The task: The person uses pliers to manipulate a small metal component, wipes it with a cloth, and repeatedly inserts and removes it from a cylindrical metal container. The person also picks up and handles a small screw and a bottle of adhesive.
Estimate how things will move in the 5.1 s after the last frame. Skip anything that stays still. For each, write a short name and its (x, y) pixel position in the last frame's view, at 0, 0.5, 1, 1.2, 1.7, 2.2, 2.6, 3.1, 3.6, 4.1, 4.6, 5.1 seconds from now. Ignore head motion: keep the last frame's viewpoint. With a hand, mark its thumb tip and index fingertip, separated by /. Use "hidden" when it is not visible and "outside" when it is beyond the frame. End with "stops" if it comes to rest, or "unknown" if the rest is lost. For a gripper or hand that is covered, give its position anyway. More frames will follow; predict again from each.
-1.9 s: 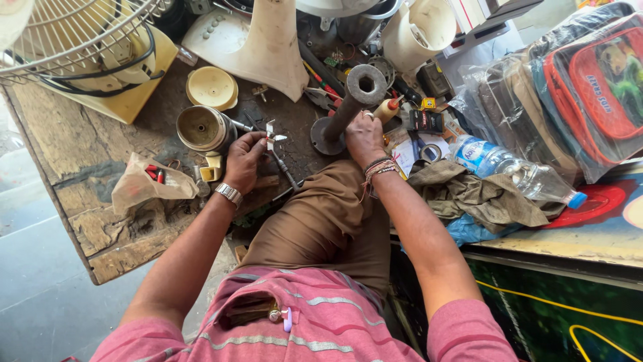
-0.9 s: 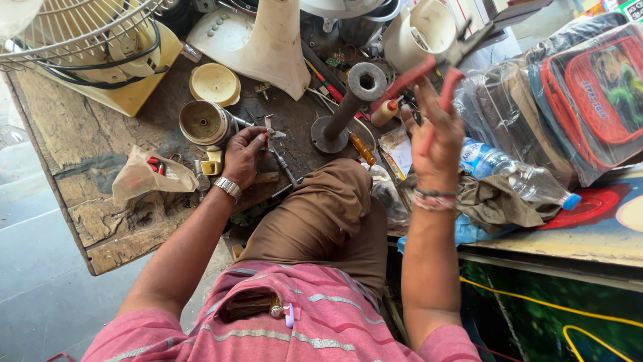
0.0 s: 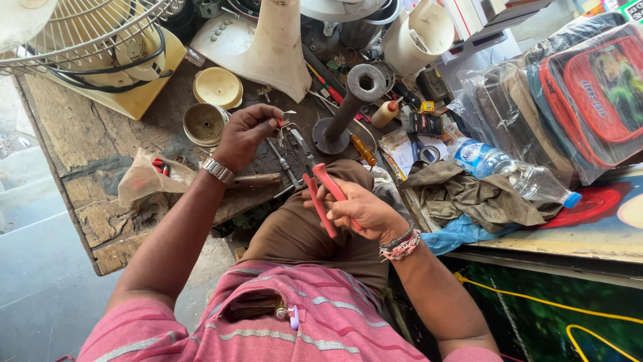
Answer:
small metal mixer blade: (282, 123) (288, 125) (291, 120) (296, 121) (291, 114) (293, 111) (291, 112) (296, 113) (277, 115) (284, 123) stops
red-handled pliers: (318, 179) (320, 175) (314, 173) (319, 166) (309, 178) (316, 161) (308, 175) (312, 171) (322, 167) (318, 161) (318, 164) (311, 164)
left hand: (274, 122)/(280, 117) (279, 120)/(288, 116) (286, 117)/(297, 123) (292, 120)/(300, 126) (285, 108)/(295, 115) (288, 111)/(296, 114) (285, 107)/(296, 112) (290, 110)/(300, 117) (269, 95)/(284, 104) (277, 101)/(293, 112) (272, 101)/(285, 109) (270, 96)/(287, 108)
right hand: (332, 214)/(321, 197) (332, 209)/(322, 195) (329, 210)/(320, 194) (336, 205)/(331, 191) (332, 212)/(324, 199) (331, 197)/(330, 175) (326, 206)/(310, 192) (326, 203)/(308, 186) (320, 204)/(315, 182) (326, 199)/(330, 168) (326, 201)/(328, 173) (316, 198)/(319, 178)

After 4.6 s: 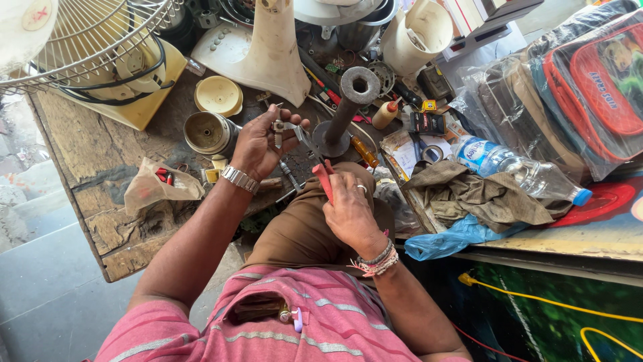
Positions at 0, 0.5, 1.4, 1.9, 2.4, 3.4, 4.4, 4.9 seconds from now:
small metal mixer blade: (280, 126) (280, 127) (285, 134) (291, 130) (296, 132) (280, 133) (287, 115) (289, 122)
red-handled pliers: (320, 167) (313, 168) (307, 184) (309, 183) (309, 187) (297, 124) (292, 171) (294, 182)
left hand: (272, 106)/(285, 114) (269, 102)/(286, 113) (280, 101)/(292, 117) (284, 109)/(296, 117) (294, 118)/(301, 128) (267, 121)/(277, 125) (274, 111)/(294, 108) (277, 118)/(300, 119)
right hand: (330, 204)/(330, 176) (319, 202)/(321, 182) (327, 215)/(317, 200) (336, 211)/(321, 197) (317, 222)/(310, 204) (293, 151)/(294, 139) (320, 191)/(282, 190) (322, 197)/(299, 231)

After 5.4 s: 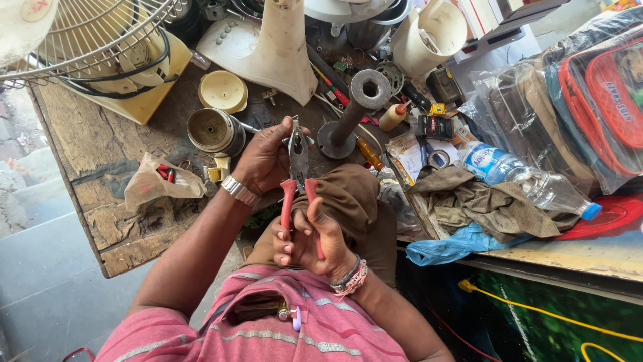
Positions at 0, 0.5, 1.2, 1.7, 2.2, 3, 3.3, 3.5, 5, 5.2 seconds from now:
small metal mixer blade: (296, 127) (277, 126) (426, 197) (360, 160) hidden hidden hidden hidden hidden hidden
red-handled pliers: (299, 185) (303, 198) (422, 255) (364, 224) (304, 197) (300, 198) (302, 198) (303, 199) (306, 209) (306, 199)
olive-brown cloth: (484, 203) (484, 203) (498, 210) (324, 155) (329, 164) (330, 169) (328, 171) (330, 170) (335, 180) (331, 173)
left hand: (285, 120)/(303, 133) (365, 175)/(370, 173) (483, 222)/(491, 216) (275, 116)/(293, 114) (282, 131)/(299, 125) (282, 139)/(295, 127) (289, 138)/(301, 127) (289, 138)/(302, 130) (296, 130)/(313, 131) (296, 125)/(311, 128)
right hand: (322, 198)/(312, 235) (334, 232)/(317, 256) (425, 300)/(402, 310) (383, 264)/(366, 285) (329, 212)/(312, 247) (326, 213)/(305, 250) (323, 211)/(305, 251) (324, 212)/(307, 254) (322, 229)/(312, 275) (324, 218)/(312, 260)

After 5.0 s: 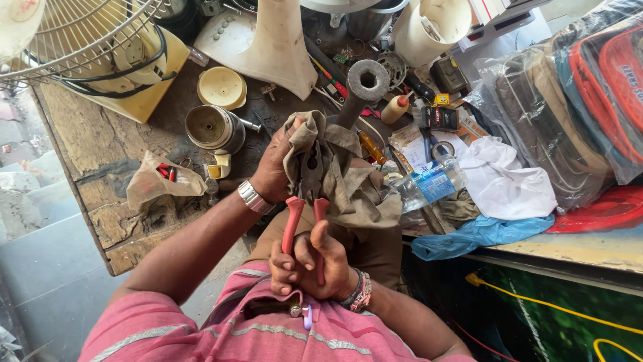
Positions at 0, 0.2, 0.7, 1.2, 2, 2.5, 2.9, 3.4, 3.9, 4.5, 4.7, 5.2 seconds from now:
small metal mixer blade: hidden hidden hidden (304, 135) (304, 135) (304, 135) (304, 135) (304, 135) (304, 135) (295, 139) (292, 140) (271, 125)
red-handled pliers: (307, 201) (308, 191) (310, 152) (276, 168) (270, 132) stops
olive-brown cloth: (337, 171) (333, 164) (167, 124) (129, 151) (158, 177) (172, 213) (225, 188) (440, 205) (496, 191) stops
plastic water bottle with blue cap: (422, 188) (422, 188) (422, 188) (422, 188) (460, 184) (529, 120) (516, 120) stops
left hand: (296, 120)/(314, 121) (295, 115)/(311, 118) (90, 107)/(110, 91) (12, 163)/(39, 122) (98, 132)/(123, 112) (183, 122)/(189, 101) (263, 132)/(250, 94) (338, 262)/(359, 227) (286, 174)/(281, 159) (300, 133)/(297, 138) (288, 144)/(291, 148) (274, 132)/(276, 133)
right hand: (324, 221)/(315, 267) (326, 209)/(315, 252) (316, 161)/(298, 157) (264, 176)/(264, 174) (447, 190)/(442, 176) (505, 121)/(544, 108) (387, 187)/(415, 170) (436, 205)/(452, 189) (337, 160)/(336, 150) (316, 154)/(318, 146) (305, 153)/(310, 133) (315, 144)/(317, 132)

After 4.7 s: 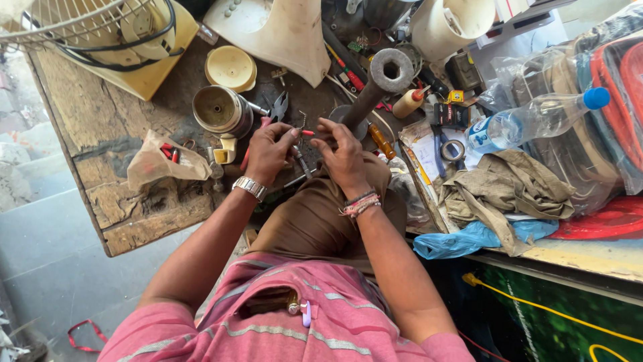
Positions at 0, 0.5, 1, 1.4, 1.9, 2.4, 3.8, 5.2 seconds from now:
small metal mixer blade: (300, 127) (281, 109) (194, 81) (218, 82) (271, 121) (289, 124) (287, 128) hidden
steel mixer jar with cream handle: (221, 111) (221, 111) (221, 111) (234, 125) (290, 115) (290, 125) (286, 126) (270, 145)
left hand: (296, 131)/(298, 135) (284, 117)/(286, 119) (180, 82)/(181, 78) (202, 89)/(205, 89) (274, 124)/(273, 116) (287, 141)/(282, 144) (286, 137)/(291, 129) (268, 156)/(273, 139)
right hand: (314, 141)/(320, 121) (325, 132)/(327, 120) (298, 146)/(302, 114) (236, 151)/(235, 98) (329, 116)/(300, 115) (322, 121)/(294, 118) (323, 125)/(294, 119) (303, 135)/(284, 138)

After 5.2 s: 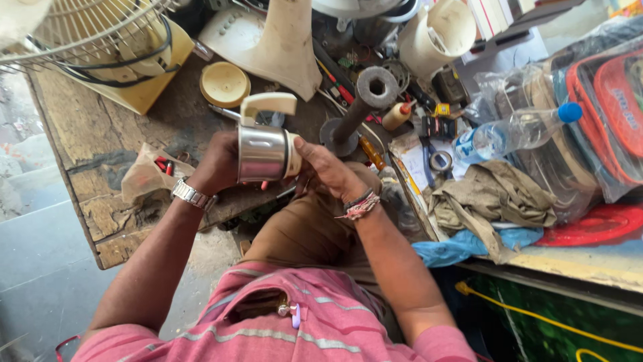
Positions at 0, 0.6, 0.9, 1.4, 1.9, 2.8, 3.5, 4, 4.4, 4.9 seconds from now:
small metal mixer blade: hidden hidden hidden (313, 144) (283, 130) (208, 94) (252, 130) (254, 127) (246, 125) (264, 137)
steel mixer jar with cream handle: (265, 153) (258, 142) (270, 139) (320, 146) (300, 142) (225, 122) (213, 119) stops
left hand: (263, 163)/(268, 147) (262, 151)/(260, 125) (283, 152)/(279, 135) (267, 120)/(266, 108) (300, 155)/(294, 152) (209, 101)/(197, 87) (252, 137)/(248, 124) (251, 133)/(246, 120) (244, 132)/(240, 119) (258, 137)/(262, 129)
right hand: (297, 142)/(278, 146) (308, 147)/(311, 130) (305, 148)/(302, 118) (329, 135)/(299, 135) (328, 137)/(307, 137) (226, 141)/(233, 100) (304, 113)/(309, 93) (304, 117)/(310, 97) (309, 121)/(308, 110) (304, 117)/(301, 114)

